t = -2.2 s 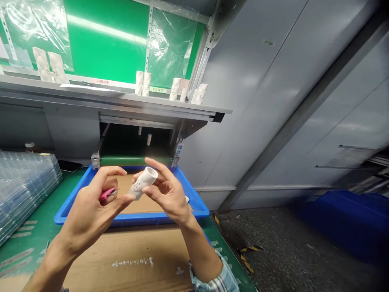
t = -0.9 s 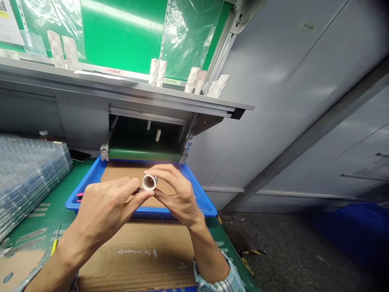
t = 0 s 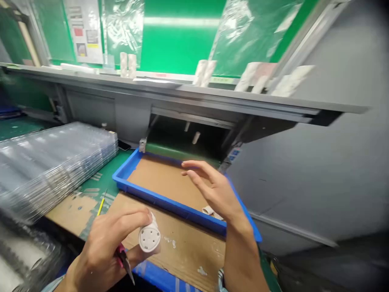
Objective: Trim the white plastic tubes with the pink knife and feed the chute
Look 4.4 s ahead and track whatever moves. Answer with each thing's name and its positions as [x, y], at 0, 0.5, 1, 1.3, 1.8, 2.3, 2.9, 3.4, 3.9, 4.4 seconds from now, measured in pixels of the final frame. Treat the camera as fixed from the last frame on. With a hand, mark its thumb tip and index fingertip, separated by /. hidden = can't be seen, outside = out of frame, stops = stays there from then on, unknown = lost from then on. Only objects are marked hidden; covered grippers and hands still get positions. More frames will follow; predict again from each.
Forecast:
pink utility knife: [122, 255] outside outside [123, 228] [131, 206] [143, 226] [158, 172] [155, 168] [154, 171] [154, 175]
white plastic tube: [149, 234] [19, 288] hidden hidden hidden hidden hidden hidden hidden hidden
white plastic tube: [196, 138] [196, 138] [196, 138] [196, 138] [195, 137] [172, 150] [181, 175] [176, 172] stops
left hand: [148, 240]/[149, 220] [31, 270]/[29, 261] [9, 272]/[18, 265] [124, 220]/[133, 215] [154, 219]/[149, 231] [150, 212]/[148, 223] [177, 177]/[178, 166] [176, 174]/[177, 165] [172, 175]/[179, 165] [172, 176]/[184, 166]

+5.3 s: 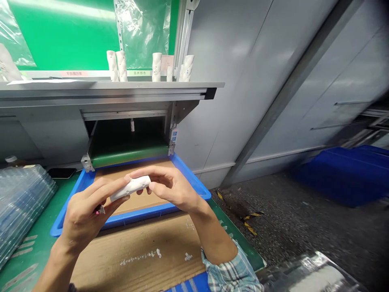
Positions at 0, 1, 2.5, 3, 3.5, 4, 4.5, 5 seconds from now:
pink utility knife: [99, 210] [99, 204] [56, 216] [98, 199] [95, 202] [94, 201] [96, 203] [105, 198]
left hand: [123, 197]/[127, 181] [124, 193]/[126, 173] [119, 192]/[121, 176] [120, 191]/[120, 179] [119, 192]/[121, 180] [119, 191]/[119, 180] [115, 192]/[119, 177] [122, 192]/[121, 182]
right hand: [145, 188]/[129, 181] [138, 192]/[128, 174] [137, 191]/[128, 182] [132, 196]/[128, 180] [133, 195]/[128, 165] [134, 191]/[127, 166] [136, 190]/[126, 165] [126, 194]/[122, 182]

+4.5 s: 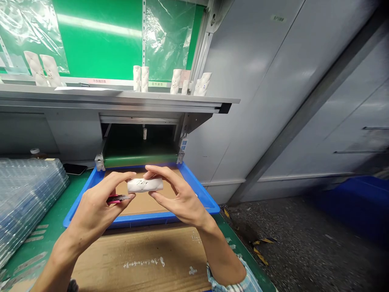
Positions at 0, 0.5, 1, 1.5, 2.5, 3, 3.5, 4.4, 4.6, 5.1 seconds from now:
pink utility knife: [114, 200] [122, 196] [123, 194] [125, 195] [118, 186] [108, 196] [114, 191] [127, 190] [129, 190] [124, 190]
white plastic tube: [145, 186] [139, 190] [142, 191] [144, 193] [144, 182] [144, 183] [144, 188] [149, 192] [151, 190] [152, 181]
left hand: [130, 192]/[135, 178] [137, 192]/[136, 183] [141, 196]/[128, 198] [142, 200]/[128, 200] [128, 188]/[135, 174] [131, 192]/[139, 175] [129, 192]/[138, 175] [127, 193]/[135, 179] [130, 194]/[138, 184] [128, 192]/[135, 180]
right hand: [150, 192]/[145, 168] [139, 195]/[138, 183] [145, 194]/[139, 185] [144, 194]/[143, 187] [143, 189]/[141, 174] [147, 190]/[144, 177] [150, 193]/[141, 182] [144, 192]/[145, 185] [146, 190]/[148, 183] [152, 189]/[141, 172]

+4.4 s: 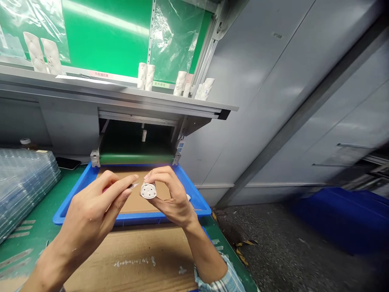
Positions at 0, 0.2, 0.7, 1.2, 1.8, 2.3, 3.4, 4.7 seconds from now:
pink utility knife: [126, 187] [129, 188] [123, 188] [126, 191] [128, 191] [129, 191] [120, 208] hidden
white plastic tube: [148, 191] [150, 189] [151, 180] [144, 186] [142, 187] [141, 188] [146, 185] [117, 237]
left hand: [126, 191]/[136, 177] [130, 192]/[138, 182] [128, 189]/[135, 178] [129, 193]/[138, 179] [129, 194]/[139, 180] [126, 194]/[137, 181] [135, 200]/[140, 189] unknown
right hand: [143, 191]/[145, 183] [145, 189]/[148, 181] [152, 188]/[141, 171] [141, 192]/[139, 179] [142, 191]/[136, 179] [142, 192]/[136, 179] [144, 186]/[146, 181] [130, 249]/[118, 227]

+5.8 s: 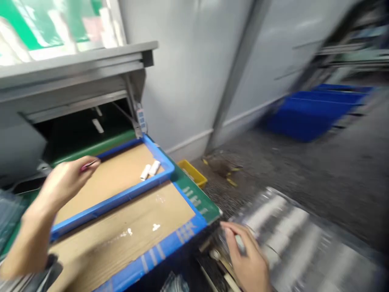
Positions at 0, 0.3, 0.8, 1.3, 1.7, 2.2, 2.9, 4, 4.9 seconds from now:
pink utility knife: hidden hidden [111, 135] [21, 208] [17, 212] [25, 210] [25, 210] [20, 211] [27, 210]
white plastic tube: [98, 126] [97, 128] [125, 139] [91, 176] [82, 178] [86, 181] [81, 182] stops
right hand: [225, 231]/[218, 226] [157, 209]/[158, 222] [155, 209]/[155, 218] [70, 196]/[82, 175] [45, 193]/[54, 179] [52, 195]/[59, 179] [60, 192]/[49, 178] [46, 196]/[54, 176] [51, 195]/[59, 177]

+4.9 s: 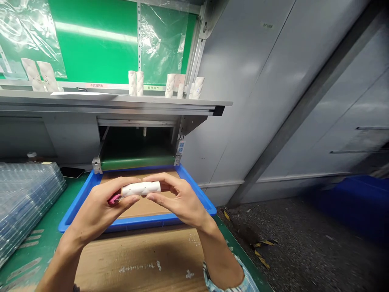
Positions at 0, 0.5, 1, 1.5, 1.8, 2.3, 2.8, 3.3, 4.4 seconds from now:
pink utility knife: [114, 199] [115, 198] [112, 198] [119, 190] [125, 187] [127, 198] stops
white plastic tube: [141, 189] [142, 188] [143, 187] [141, 185] [143, 186] [143, 196] [144, 199] [145, 199] [143, 196]
left hand: [137, 195]/[139, 184] [136, 195]/[139, 182] [133, 194]/[132, 183] [135, 189]/[127, 182] [127, 188]/[124, 198] [141, 200]/[126, 204] [144, 203]/[127, 208] stops
right hand: [144, 196]/[142, 181] [144, 198]/[144, 170] [145, 196]/[144, 172] [138, 192]/[137, 179] [146, 192]/[138, 178] [148, 201]/[135, 192] [151, 202]/[133, 192] [149, 202]/[134, 192] [144, 204]/[136, 185]

